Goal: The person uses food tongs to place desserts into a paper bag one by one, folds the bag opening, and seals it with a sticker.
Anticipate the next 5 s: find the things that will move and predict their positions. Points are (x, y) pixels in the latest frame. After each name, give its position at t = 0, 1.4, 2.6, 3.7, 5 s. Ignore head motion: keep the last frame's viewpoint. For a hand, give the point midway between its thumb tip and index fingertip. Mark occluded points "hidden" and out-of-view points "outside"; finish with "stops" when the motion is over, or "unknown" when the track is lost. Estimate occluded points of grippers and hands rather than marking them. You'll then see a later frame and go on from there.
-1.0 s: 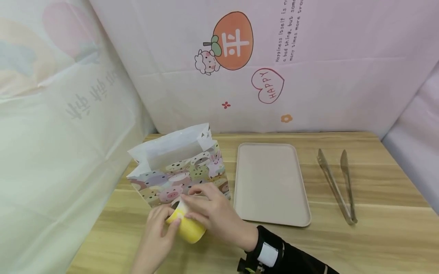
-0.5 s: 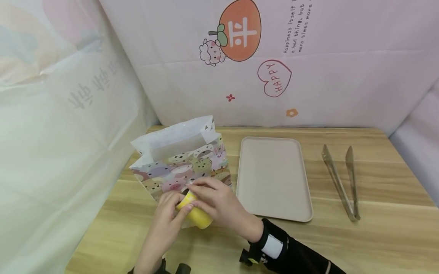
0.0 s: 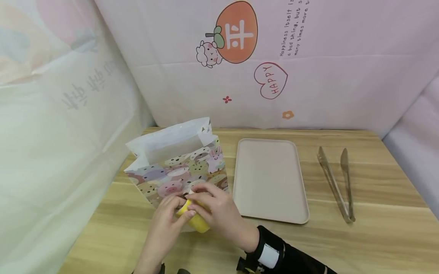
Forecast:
yellow sticker roll: (194, 215) (189, 223) (122, 205) (118, 198) (118, 198)
cartoon animal paper bag: (178, 166) (178, 166) (178, 166) (188, 181) (183, 182)
yellow sticker: hidden hidden (233, 122) (213, 140) (193, 180)
left hand: (197, 211) (189, 215) (122, 201) (156, 169) (167, 178)
right hand: (192, 202) (198, 218) (244, 130) (221, 149) (191, 167)

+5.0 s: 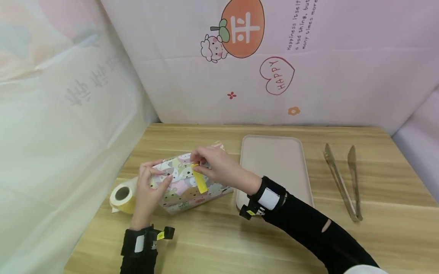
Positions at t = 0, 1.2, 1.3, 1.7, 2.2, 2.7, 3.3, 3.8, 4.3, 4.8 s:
yellow sticker: (200, 179) (199, 157) (199, 156) (199, 158) (201, 161) (204, 166) (206, 178) (199, 177) stops
right hand: (197, 165) (203, 151) (203, 151) (206, 154) (210, 159) (210, 164) (210, 168) (199, 168) (196, 167) (196, 164)

